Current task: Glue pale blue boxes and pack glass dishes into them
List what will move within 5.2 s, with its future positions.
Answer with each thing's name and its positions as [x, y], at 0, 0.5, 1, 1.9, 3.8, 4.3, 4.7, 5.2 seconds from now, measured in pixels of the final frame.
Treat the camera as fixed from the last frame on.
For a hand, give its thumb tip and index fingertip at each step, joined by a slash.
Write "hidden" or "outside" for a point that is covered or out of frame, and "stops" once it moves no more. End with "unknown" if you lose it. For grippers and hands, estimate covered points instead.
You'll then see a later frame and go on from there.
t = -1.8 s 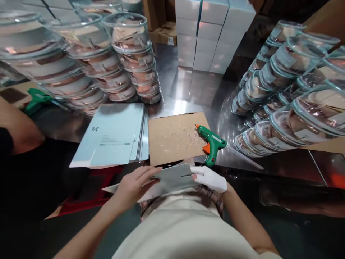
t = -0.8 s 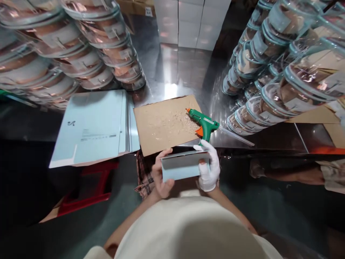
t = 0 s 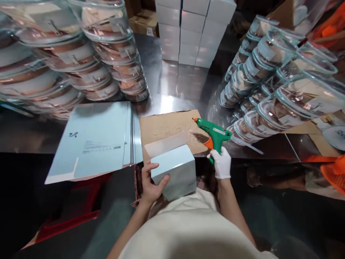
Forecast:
pale blue box: [174, 171] [187, 166] [185, 167] [187, 170] [292, 185] [300, 145] [232, 147] [196, 156]
green hot glue gun: [215, 134] [223, 161] [210, 158] [206, 135] stops
lidded glass dish: [314, 98] [314, 98] [314, 98] [314, 98] hidden outside outside [219, 119]
left hand: [167, 174]/[158, 167] [185, 163]/[178, 155] [184, 165]/[176, 158] [181, 168]/[171, 157] [256, 193]/[262, 153] [279, 161]/[271, 124] [226, 157]/[205, 123] [184, 174]/[170, 139]
right hand: [212, 147]/[215, 149] [209, 170]/[209, 165] [204, 167]/[207, 167] [197, 146]/[192, 142] unknown

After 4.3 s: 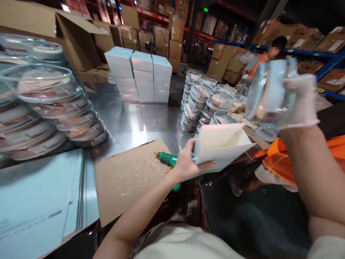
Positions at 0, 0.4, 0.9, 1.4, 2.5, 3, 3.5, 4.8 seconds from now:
pale blue box: [222, 149] [176, 166] [153, 184] [136, 183] [140, 201] [153, 193] [145, 195] [136, 195]
green hot glue gun: [168, 160] [168, 160] [168, 160] [168, 160] [185, 154] hidden hidden [171, 160]
lidded glass dish: [271, 92] [226, 114] [156, 147] [133, 183] hidden hidden hidden hidden
left hand: [216, 164]/[204, 139] [175, 176]/[148, 153] [140, 210]/[124, 175] [111, 224]/[111, 197] [125, 200]/[119, 195] [148, 187]/[142, 182] [138, 193]/[131, 189] [115, 186]/[112, 185]

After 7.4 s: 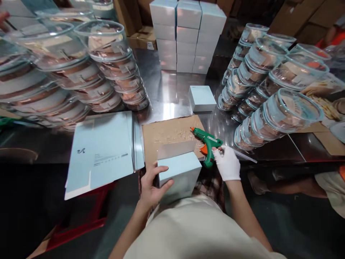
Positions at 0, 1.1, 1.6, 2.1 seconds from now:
pale blue box: [178, 175] [184, 170] [180, 168] [180, 171]
green hot glue gun: [208, 142] [205, 159] [208, 151] [207, 140]
left hand: [170, 176]/[167, 168] [181, 162]/[175, 155] [177, 164]/[172, 157] [168, 168]/[164, 159]
right hand: [210, 148]/[214, 149] [197, 172]/[197, 164] [204, 161]/[209, 159] [207, 140]/[209, 148]

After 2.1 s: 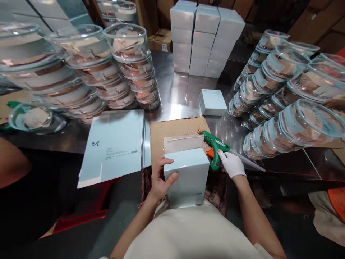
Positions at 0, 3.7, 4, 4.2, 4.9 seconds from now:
pale blue box: [187, 176] [186, 145] [177, 151] [176, 150] [180, 164]
green hot glue gun: [215, 146] [218, 147] [218, 147] [218, 147] [236, 137]
lidded glass dish: [316, 123] [180, 150] [177, 152] hidden hidden
left hand: [175, 172]/[171, 162] [170, 172]/[165, 144] [164, 172]/[162, 151] [165, 168]/[157, 153] [169, 163]/[165, 155]
right hand: [215, 146]/[216, 155] [226, 160]/[215, 146] [194, 155]/[190, 145] [193, 143]/[203, 131] [225, 151]/[232, 153]

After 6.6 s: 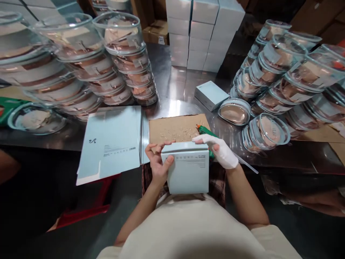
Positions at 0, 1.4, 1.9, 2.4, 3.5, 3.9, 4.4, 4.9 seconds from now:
pale blue box: [186, 168] [191, 94] [193, 92] [190, 96] stops
pale blue box: [111, 144] [111, 144] [111, 144] [107, 144] [163, 165] [186, 164] [180, 169] [185, 166]
green hot glue gun: [208, 135] [208, 135] [208, 135] [208, 135] [208, 135] [208, 135] [211, 142] [239, 136]
left hand: [171, 156]/[161, 143] [189, 94]/[186, 90] [185, 93]/[182, 84] [93, 137]/[73, 136] [160, 177]/[154, 165] [174, 185]/[174, 168] [171, 175]/[168, 167] [176, 161]/[174, 155]
right hand: [209, 145]/[194, 141] [210, 103]/[211, 98] [210, 100]/[215, 96] [198, 145]/[195, 137] [204, 170]/[206, 146] [203, 168]/[197, 155] [211, 154]/[217, 155] [221, 155]/[224, 155]

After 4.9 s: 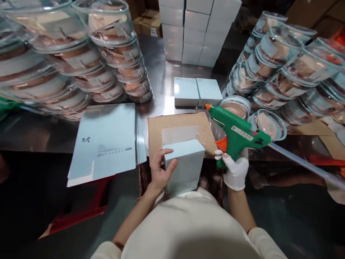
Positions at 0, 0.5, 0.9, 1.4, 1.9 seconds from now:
pale blue box: [183, 164] [192, 164] [185, 164] [188, 167] [187, 172]
green hot glue gun: [237, 132] [205, 165] [225, 149] [212, 136] [214, 135]
left hand: [174, 160]/[172, 154] [187, 162]/[183, 154] [178, 162]/[173, 154] [174, 164]/[172, 156] [168, 162]/[168, 156]
right hand: [220, 152]/[223, 151] [199, 169]/[203, 172] [214, 156]/[217, 159] [212, 138]/[212, 141] [202, 171]/[190, 156]

